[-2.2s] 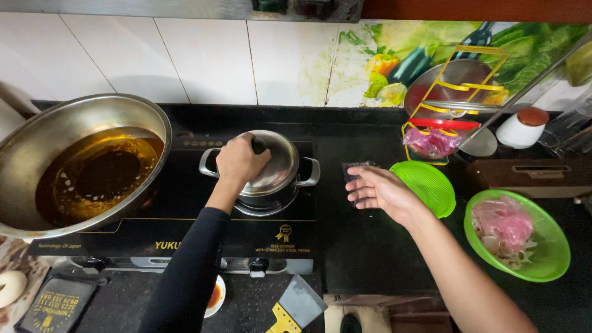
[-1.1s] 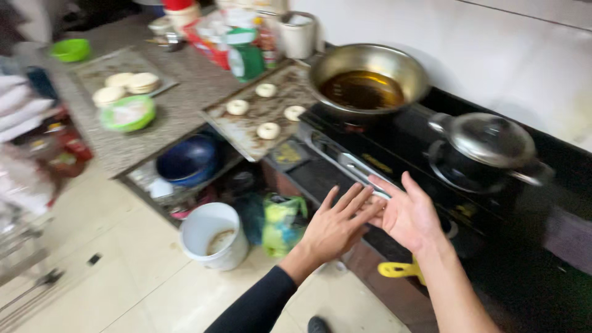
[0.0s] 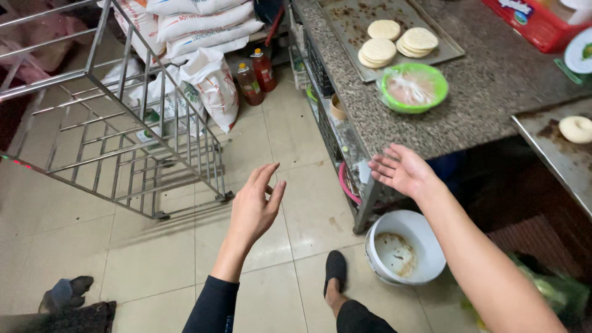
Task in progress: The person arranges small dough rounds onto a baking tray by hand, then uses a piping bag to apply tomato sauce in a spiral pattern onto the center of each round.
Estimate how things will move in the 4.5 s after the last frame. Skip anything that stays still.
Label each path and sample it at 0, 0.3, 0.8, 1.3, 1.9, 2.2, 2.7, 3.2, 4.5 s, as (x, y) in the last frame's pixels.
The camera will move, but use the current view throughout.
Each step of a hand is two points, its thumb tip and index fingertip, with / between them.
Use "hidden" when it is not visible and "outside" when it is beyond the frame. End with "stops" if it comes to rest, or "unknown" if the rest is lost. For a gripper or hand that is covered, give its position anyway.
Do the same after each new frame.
green basket with plastic-wrapped meat: (413, 87) (413, 94) (419, 108) (454, 108) (475, 82) stops
flat dough round: (384, 30) (384, 30) (384, 30) (384, 30) (384, 30) (384, 30) (384, 30) (389, 33) (382, 101)
flat dough round: (378, 50) (378, 50) (378, 50) (378, 50) (382, 50) (385, 54) (420, 89) (429, 115) (421, 82)
stack of pale dough rounds: (376, 58) (376, 58) (376, 58) (376, 58) (379, 57) (382, 61) (412, 93) (421, 115) (415, 80)
left hand: (283, 184)/(277, 165) (262, 89)/(262, 78) (325, 42)/(333, 30) (364, 41)/(373, 38) (377, 45)/(379, 46) (384, 57)/(386, 65) (400, 38)/(407, 44) (395, 26)/(403, 23) (404, 50)/(410, 53)
right hand: (393, 146)/(385, 150) (397, 119)/(399, 128) (419, 132)/(421, 132) (445, 130)/(450, 130) (401, 64)/(408, 76) (394, 54)/(402, 68) (430, 86)/(431, 110) (450, 110)/(454, 133) (389, 100)/(391, 117)

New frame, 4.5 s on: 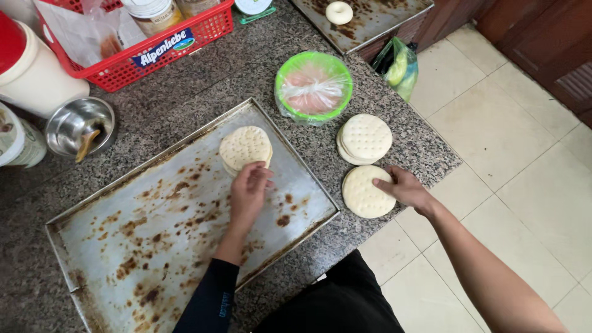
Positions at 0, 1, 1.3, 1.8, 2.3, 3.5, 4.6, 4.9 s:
flat dough round: (246, 147) (254, 165) (252, 178) (254, 184) (255, 176) (231, 197) (248, 129) (244, 128)
flat dough round: hidden hidden (252, 177) (254, 184) (258, 174) (257, 177) (269, 170) (264, 172)
left hand: (266, 175)/(265, 166) (270, 180)/(241, 159) (264, 196)/(245, 166) (262, 206)/(247, 180) (267, 195)/(250, 176) (224, 201)/(217, 186) (234, 144)/(235, 137) (239, 157)/(235, 150)
right hand: (372, 182)/(378, 178) (260, 156)/(276, 137) (256, 179)/(257, 147) (264, 171)/(261, 160) (260, 177)/(260, 147) (266, 178)/(265, 145) (285, 168)/(284, 153) (276, 169)/(277, 153)

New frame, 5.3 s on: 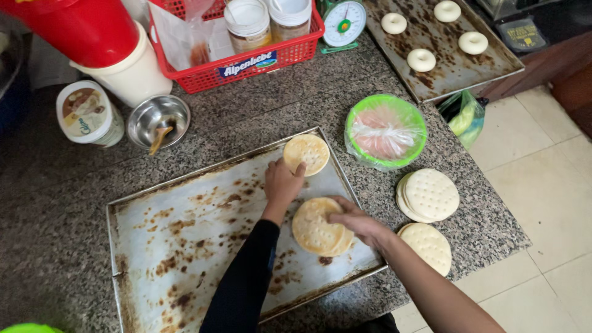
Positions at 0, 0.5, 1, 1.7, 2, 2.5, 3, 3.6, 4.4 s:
flat dough round: (306, 154) (300, 163) (310, 172) (319, 170) (321, 173) (284, 171) (304, 156) stops
flat dough round: (318, 224) (319, 226) (319, 226) (319, 226) (319, 226) (319, 226) (311, 218) (323, 210) (308, 206)
flat dough round: hidden hidden hidden hidden hidden hidden hidden (331, 209) (320, 199)
left hand: (304, 166)/(287, 161) (290, 165)/(275, 156) (293, 176)/(288, 164) (305, 174)/(294, 160) (308, 177)/(297, 164) (274, 172)/(261, 163) (293, 158)/(283, 140) (305, 179)/(299, 160) (315, 220)/(299, 184)
right hand: (328, 218)/(325, 198) (338, 195)/(337, 187) (347, 168)/(338, 168) (379, 169)/(370, 170) (512, 161)/(499, 163) (376, 185)/(369, 187) (315, 207)/(328, 189) (324, 204)/(341, 194) (318, 200)/(320, 175)

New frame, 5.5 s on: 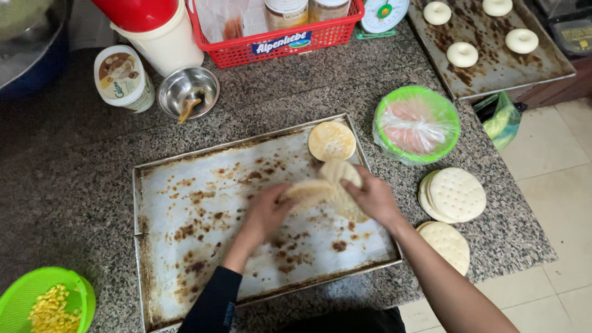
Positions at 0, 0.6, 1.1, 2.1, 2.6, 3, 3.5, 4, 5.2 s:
flat dough round: (305, 194) (283, 151) stops
flat dough round: (340, 181) (344, 186) (326, 194) (235, 166) (234, 163) stops
flat dough round: (352, 207) (352, 207) (352, 207) (319, 208) (319, 209) (311, 199) (230, 186) (184, 177) (182, 175)
left hand: (294, 201)/(288, 186) (271, 165)/(257, 152) (275, 179)/(283, 155) (220, 172)/(213, 166) (246, 184)/(240, 163) (251, 185)/(242, 165) (209, 193)/(206, 182) (166, 187)/(157, 180) (220, 190)/(205, 168)
right hand: (343, 184)/(348, 167) (352, 181)/(350, 178) (340, 182)/(335, 182) (329, 177)/(317, 184) (328, 179)/(318, 185) (326, 181)/(318, 176) (292, 178)/(282, 172) (286, 175)/(277, 174) (338, 176)/(326, 174)

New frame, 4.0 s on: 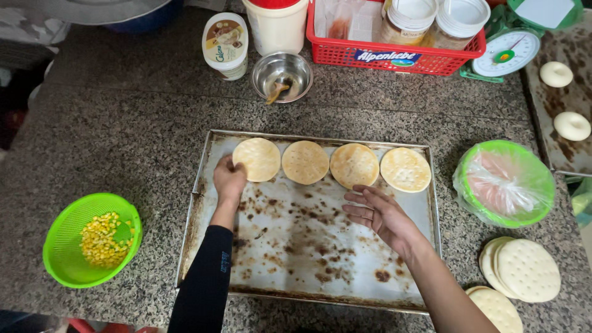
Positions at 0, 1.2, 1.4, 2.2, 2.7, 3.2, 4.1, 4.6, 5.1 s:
flat dough round: (498, 312) (498, 312) (498, 312) (514, 320) (518, 319) (415, 255) (405, 215) (407, 218) (412, 214)
flat dough round: hidden hidden hidden (525, 317) (529, 324) (518, 291) (467, 254) (451, 253) (360, 219)
left hand: (240, 163)/(234, 155) (294, 184)/(288, 159) (347, 203)/(347, 180) outside/(499, 294) outside/(507, 301) (399, 259)/(391, 242) (386, 214)/(382, 200) (387, 216)/(379, 198) (344, 218)/(342, 208)
right hand: (367, 192)/(354, 187) (422, 211)/(406, 204) (491, 239)/(473, 232) (524, 310)/(516, 306) (542, 320)/(525, 292) (551, 293)/(538, 274) (494, 255)/(485, 247) (476, 249)/(466, 242) (424, 230)/(414, 219)

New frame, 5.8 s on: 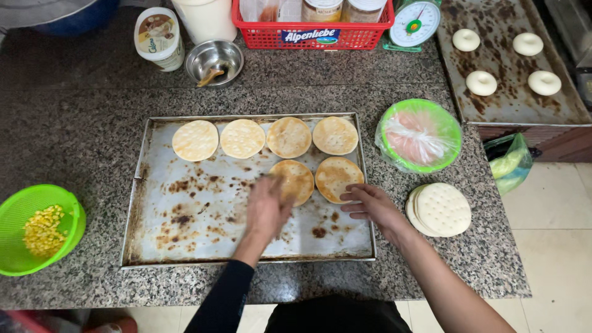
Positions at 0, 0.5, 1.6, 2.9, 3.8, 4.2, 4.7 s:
flat dough round: (443, 209) (443, 209) (427, 214) (409, 226) (335, 219) (237, 200) (240, 184)
flat dough round: hidden hidden hidden (412, 223) (404, 186) (340, 176) (329, 181)
left hand: (291, 195)/(278, 174) (299, 207)/(297, 185) (404, 235)/(399, 212) (422, 255)/(399, 199) (321, 219)/(313, 202) (220, 206)/(211, 195) (226, 183)/(221, 174)
right hand: (355, 190)/(347, 188) (355, 190)/(347, 189) (429, 211)/(438, 197) (417, 246)/(399, 193) (419, 178)/(410, 171) (354, 167)/(349, 166) (341, 174)/(339, 176)

